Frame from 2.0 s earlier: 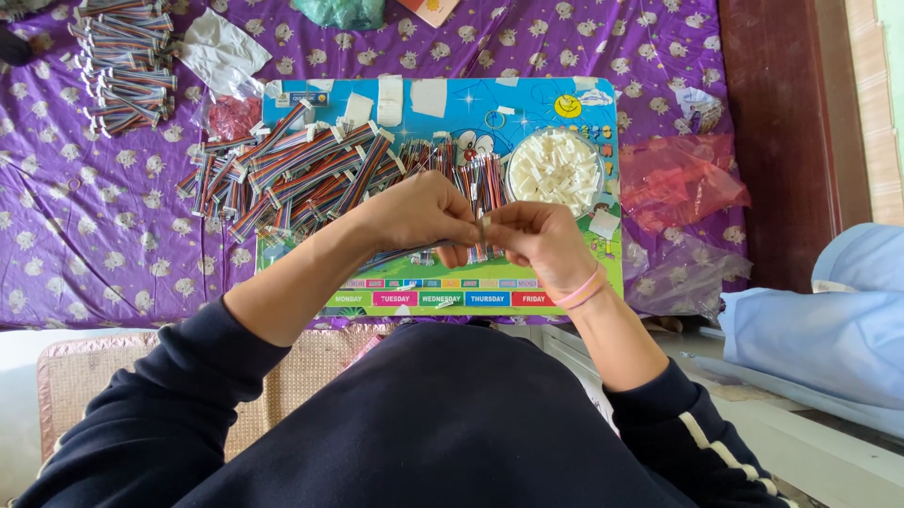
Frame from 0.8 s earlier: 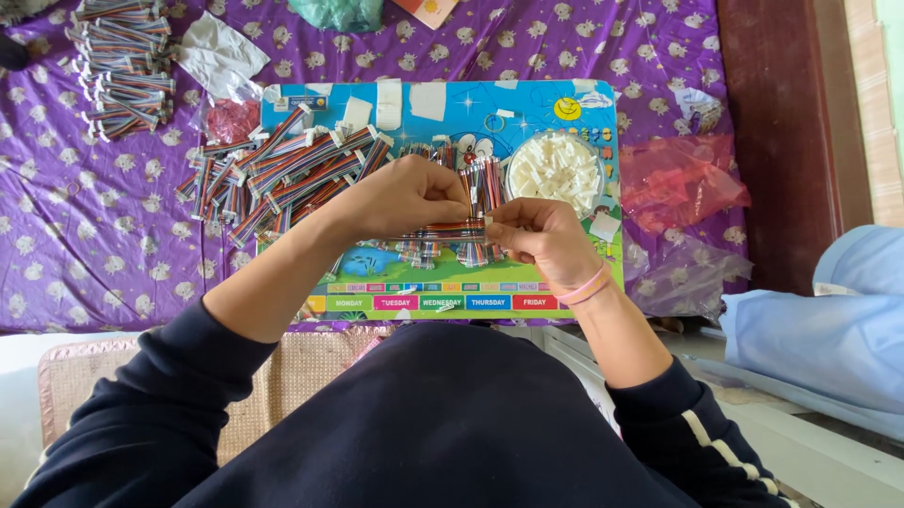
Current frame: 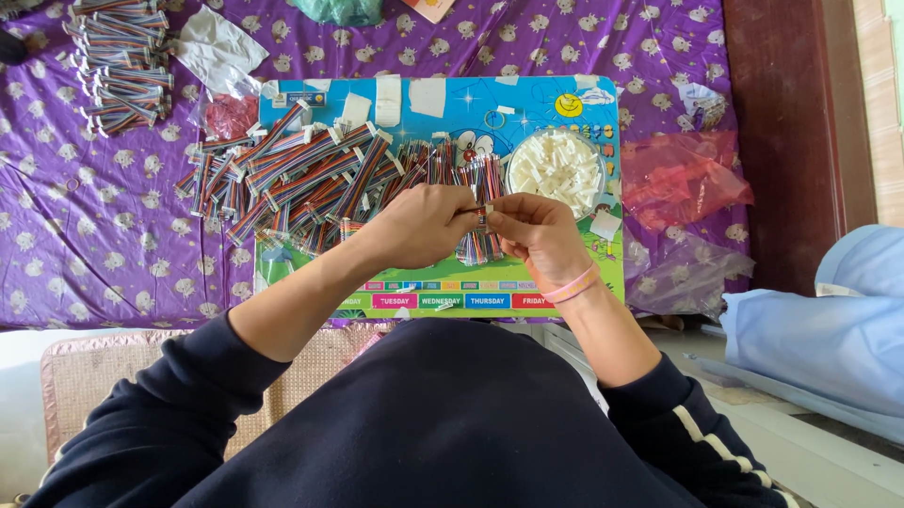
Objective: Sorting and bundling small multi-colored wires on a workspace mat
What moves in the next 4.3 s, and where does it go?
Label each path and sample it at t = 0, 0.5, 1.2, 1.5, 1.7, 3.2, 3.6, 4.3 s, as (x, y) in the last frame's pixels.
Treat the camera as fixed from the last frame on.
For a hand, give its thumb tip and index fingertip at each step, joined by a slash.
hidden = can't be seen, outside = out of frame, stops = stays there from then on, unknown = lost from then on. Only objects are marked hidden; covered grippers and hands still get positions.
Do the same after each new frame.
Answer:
multi-colored ribbon cable: (421, 223) (420, 223) (284, 166) stops
multi-colored ribbon cable: hidden hidden (475, 200) (471, 170) (460, 170) (457, 240) (453, 241) (439, 249)
left hand: (477, 218)/(461, 232) (472, 225)/(458, 238) (422, 225)/(411, 236) (456, 194)/(467, 210) (467, 198)/(470, 211) (501, 188)/(504, 194) (493, 192)/(489, 198) (491, 195)/(495, 206)
right hand: (486, 217)/(486, 208) (481, 216)/(481, 209) (490, 215)/(479, 219) (468, 224)/(461, 234) (476, 227)/(464, 238) (498, 152)/(495, 170) (489, 154)/(491, 183) (491, 157)/(504, 206)

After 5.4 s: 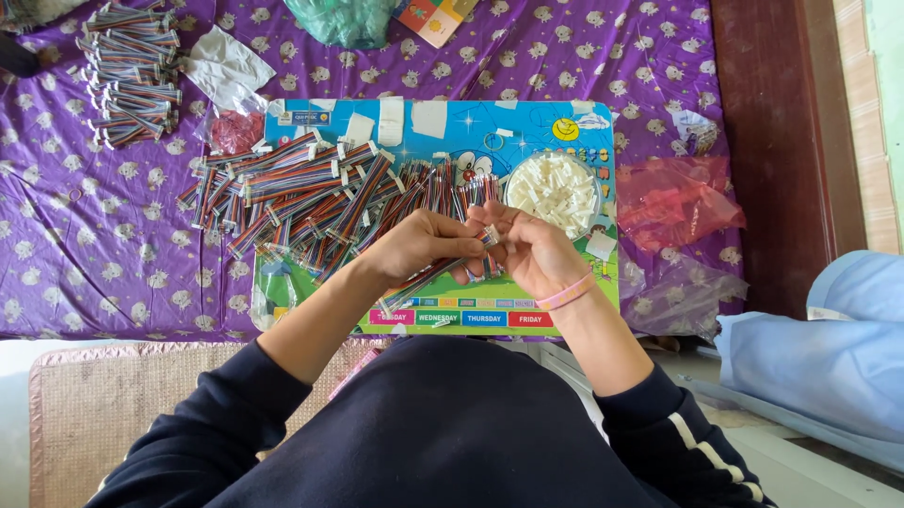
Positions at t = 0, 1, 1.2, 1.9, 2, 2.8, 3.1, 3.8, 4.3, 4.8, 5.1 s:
multi-colored ribbon cable: (432, 274) (418, 273) (408, 264) (403, 263) (403, 265) (407, 268) (405, 260) (414, 253) (415, 241) (418, 232) (420, 224)
small white plastic connector: (492, 234) (486, 251) (484, 247) (479, 249) (477, 248) (480, 253) (482, 249) (482, 240) (485, 233) (492, 224) (497, 219)
left hand: (484, 249)/(491, 250) (473, 265)/(480, 264) (462, 261)/(468, 262) (459, 261)/(462, 263) (461, 262)/(462, 265) (467, 262)/(469, 266) (469, 256)/(470, 264) (466, 224)/(475, 243) (475, 234)/(458, 252) (477, 229)/(465, 239) (470, 209)/(468, 215)
right hand: (501, 231)/(489, 206) (483, 245)/(475, 237) (491, 242)/(481, 236) (486, 250)/(476, 240) (485, 249)/(476, 239) (481, 254)/(481, 247) (484, 250)/(482, 246) (480, 245)/(480, 240) (482, 236)/(483, 230) (490, 225)/(491, 223) (500, 215)/(496, 215)

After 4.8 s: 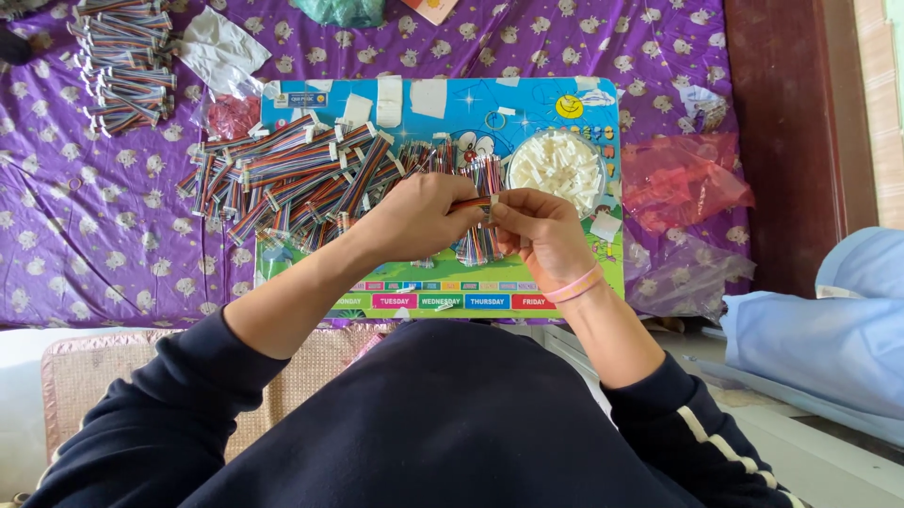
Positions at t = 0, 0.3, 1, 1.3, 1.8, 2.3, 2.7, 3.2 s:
multi-colored ribbon cable: (418, 216) (420, 207) (426, 209) (424, 208) (426, 202) stops
left hand: (477, 212)/(466, 222) (470, 191)/(469, 197) (484, 202)/(471, 205) (479, 196)/(464, 200) (476, 186)/(461, 194) (474, 180)/(463, 194) (481, 187)/(469, 197) (471, 187)/(454, 199)
right hand: (491, 207)/(493, 205) (501, 196)/(498, 197) (505, 200)/(501, 197) (508, 200)/(500, 198) (507, 195)/(501, 191) (506, 196)/(494, 192) (506, 194)/(496, 189) (497, 199)/(491, 193)

